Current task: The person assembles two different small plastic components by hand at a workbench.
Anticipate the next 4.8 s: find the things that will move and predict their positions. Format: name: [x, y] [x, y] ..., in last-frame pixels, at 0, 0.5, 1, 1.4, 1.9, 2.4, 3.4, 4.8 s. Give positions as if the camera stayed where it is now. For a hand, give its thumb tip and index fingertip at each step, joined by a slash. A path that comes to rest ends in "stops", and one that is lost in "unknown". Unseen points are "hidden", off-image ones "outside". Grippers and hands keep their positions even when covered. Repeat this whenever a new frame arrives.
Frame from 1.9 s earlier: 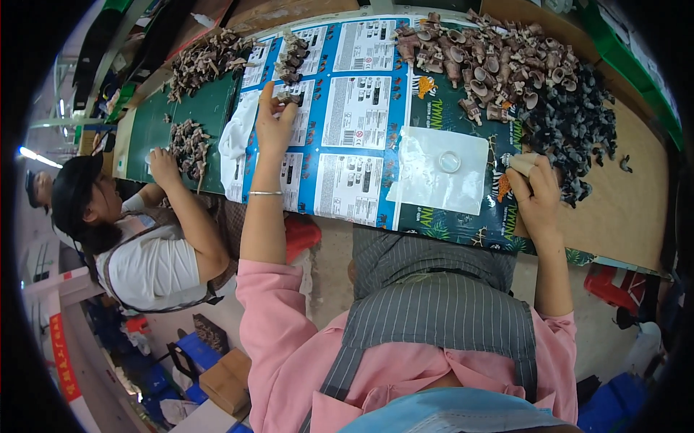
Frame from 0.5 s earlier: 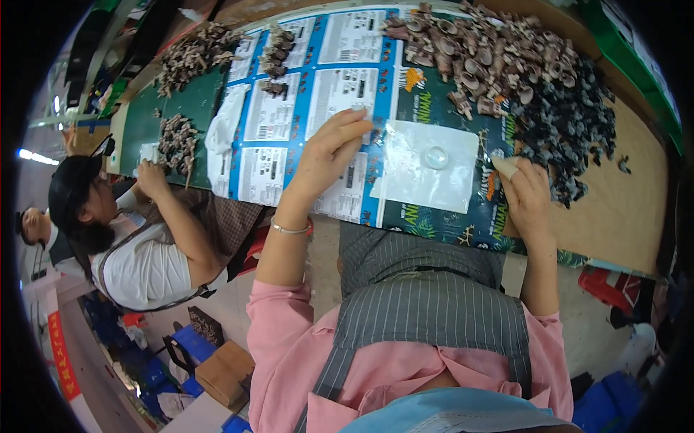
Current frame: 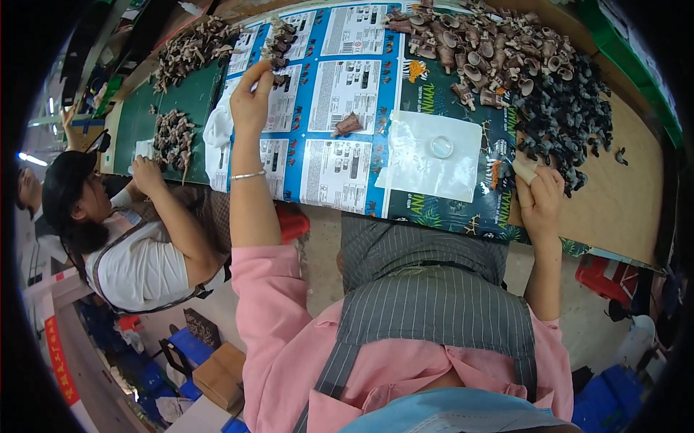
assembled brown and dark figurine: [279, 80] [279, 80] [291, 86] [290, 84] [283, 108] [281, 116] [275, 69] [275, 69]
brown plastic torso piece: [347, 126] [347, 126] [347, 126] [347, 126] [347, 126] [347, 126] [347, 126] [359, 133]
left hand: [267, 71]/[261, 60] [262, 66]/[259, 61] [286, 73]/[274, 75] [300, 91]/[291, 69] [288, 117]/[259, 88] [292, 121]/[268, 96] [286, 84]/[262, 65] [346, 135]/[352, 116]
right hand: [520, 178]/[520, 166] [522, 174]/[524, 164] [520, 176]/[524, 164] [517, 184]/[529, 163] [519, 183]/[528, 160] [518, 182]/[526, 162] [519, 180]/[526, 165] [507, 142]/[512, 134]

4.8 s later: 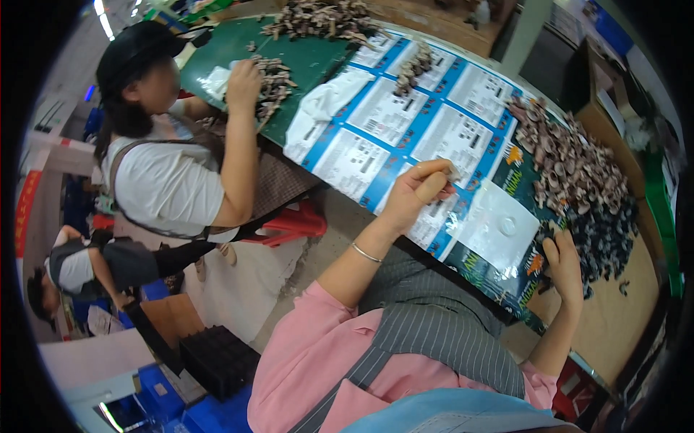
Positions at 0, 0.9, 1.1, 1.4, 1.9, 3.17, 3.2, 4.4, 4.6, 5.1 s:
brown plastic torso piece: [448, 180] [461, 203] [467, 205] [473, 212] [485, 216] hidden hidden [391, 92] stops
dark grey plastic legs piece: hidden [509, 217] [512, 217] [512, 215] [517, 214] hidden hidden [402, 99] stops
left hand: [439, 176]/[447, 163] [451, 205]/[457, 186] [457, 207]/[463, 190] [465, 213]/[471, 197] [478, 218]/[485, 204] [446, 214]/[454, 192] [446, 215]/[454, 193] [484, 130]/[493, 110] [511, 136]/[520, 124] [479, 151]/[483, 134]
right hand: [547, 239]/[552, 234] [512, 233]/[514, 224] [514, 234]/[517, 225] [515, 232]/[521, 222] [518, 230]/[528, 224] [448, 210]/[453, 206] [446, 209]/[452, 205] [529, 270]/[538, 254] [530, 274]/[539, 259] [523, 268]/[529, 257]

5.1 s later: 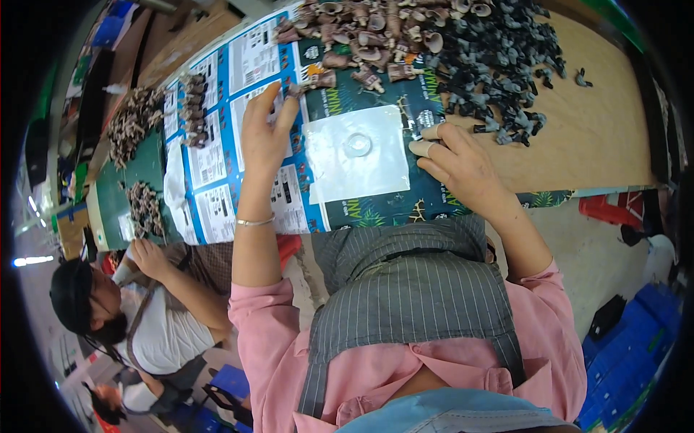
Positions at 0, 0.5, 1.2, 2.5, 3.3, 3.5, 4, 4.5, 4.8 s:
brown plastic torso piece: [293, 91] [270, 141] [290, 163] [334, 155] [296, 178] [289, 178] [272, 180] [257, 182] [196, 163]
dark grey plastic legs piece: hidden [417, 131] [413, 123] [353, 138] [313, 187] [294, 180] [253, 167] [223, 157] [208, 152]
left hand: [291, 103]/[281, 87] [279, 150]/[266, 130] [291, 173]/[275, 152] [332, 165]/[326, 143] [304, 177]/[290, 158] [307, 183]/[289, 162] [311, 187]/[293, 168] [270, 178]/[241, 163] [214, 157]/[174, 151]
right hand: [428, 163]/[421, 148] [436, 150]/[436, 129] [426, 140]/[427, 126] [373, 154]/[372, 139] [321, 191]/[317, 182] [293, 189]/[289, 181] [292, 191]/[290, 187] [341, 162]/[333, 152] [483, 122]/[486, 96]

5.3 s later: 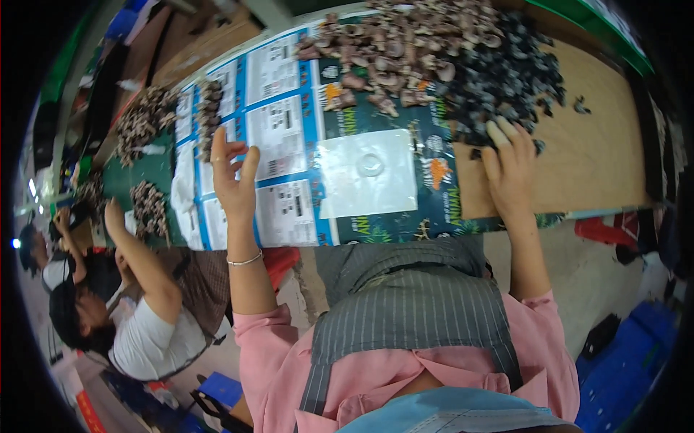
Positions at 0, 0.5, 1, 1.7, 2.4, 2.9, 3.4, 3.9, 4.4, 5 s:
brown plastic torso piece: hidden [331, 101] [301, 173] [301, 184] [313, 187] [321, 187] [340, 178] [342, 173] [295, 199] [286, 196]
dark grey plastic legs piece: hidden hidden hidden [433, 158] [375, 159] [368, 157] [374, 155] [348, 170] [315, 217] hidden
left hand: [256, 149]/[220, 128] [335, 112]/[326, 86] [306, 184]/[293, 159] [308, 197]/[290, 169] [313, 194]/[303, 170] [320, 191]/[316, 171] [337, 179]/[335, 161] [333, 176]/[333, 157] [312, 194]/[297, 172] [337, 205]/[324, 183]
right hand: [489, 148]/[493, 124] [458, 160]/[442, 135] [435, 147]/[427, 123] [452, 166]/[452, 153] [393, 174]/[390, 163] [387, 172]/[385, 165] [391, 168]/[391, 157] [362, 190]/[361, 181] [338, 211]/[332, 202] [323, 205]/[311, 200]

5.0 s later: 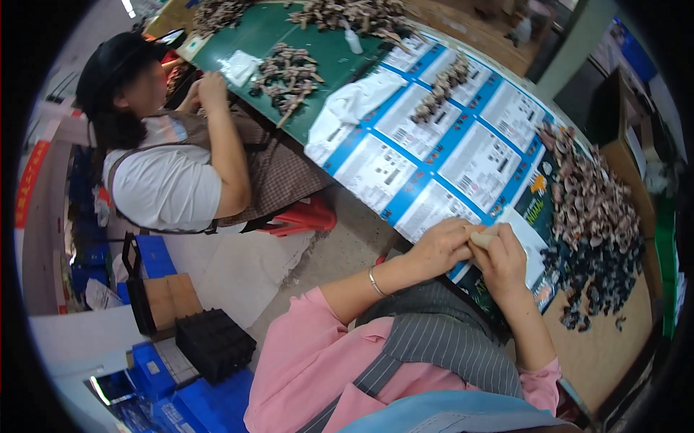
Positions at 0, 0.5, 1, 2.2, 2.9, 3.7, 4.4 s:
brown plastic torso piece: [453, 212] [446, 203] [400, 116] [416, 122] stops
brown plastic torso piece: hidden hidden hidden [491, 172] [478, 200] [469, 194] [480, 213]
dark grey plastic legs piece: hidden hidden hidden hidden hidden [541, 285] [525, 250]
left hand: [471, 252]/[483, 231] [447, 215]/[448, 186] [403, 126]/[384, 83] [496, 185]/[505, 165] [475, 195]/[483, 185] [457, 194]/[465, 176] [473, 217]/[479, 196]
right hand: [473, 247]/[476, 238] [505, 258]/[513, 247] [552, 271]/[564, 261] [549, 269]/[554, 251] [558, 278]/[562, 270] [540, 299]/[548, 291] [527, 266]/[534, 259]

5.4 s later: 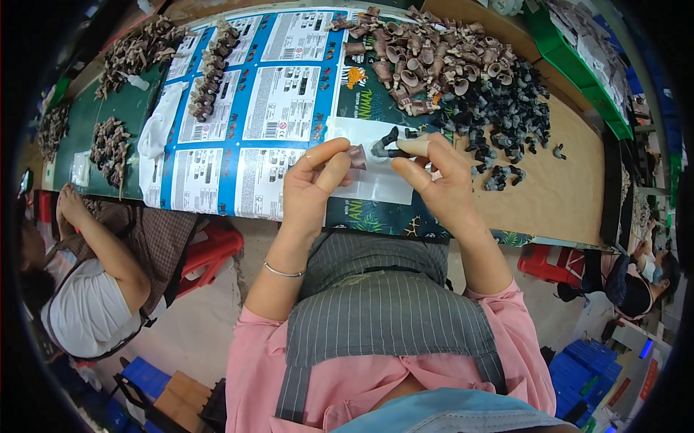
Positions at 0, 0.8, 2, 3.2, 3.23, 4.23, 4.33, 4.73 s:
brown plastic torso piece: [355, 158] [304, 160] hidden [198, 117] stops
dark grey plastic legs piece: [386, 144] hidden hidden [208, 118] stops
brown plastic torso piece: hidden hidden hidden [375, 69] [374, 70] [314, 106] [302, 127] [293, 146]
dark grey plastic legs piece: hidden hidden hidden hidden hidden [434, 147] [424, 146] [416, 158]
left hand: [344, 161]/[345, 143] [319, 164]/[310, 140] [327, 169]/[322, 144] [346, 95]/[352, 59] [357, 91]/[370, 61] [310, 108]/[308, 91] [290, 124]/[295, 106] [273, 146]/[285, 124]
right hand: [396, 164]/[401, 146] [339, 182]/[345, 177] [328, 165]/[314, 156] [455, 152]/[449, 129] [451, 155]/[445, 131] [442, 162]/[443, 157] [436, 159]/[432, 148] [426, 163]/[425, 153]

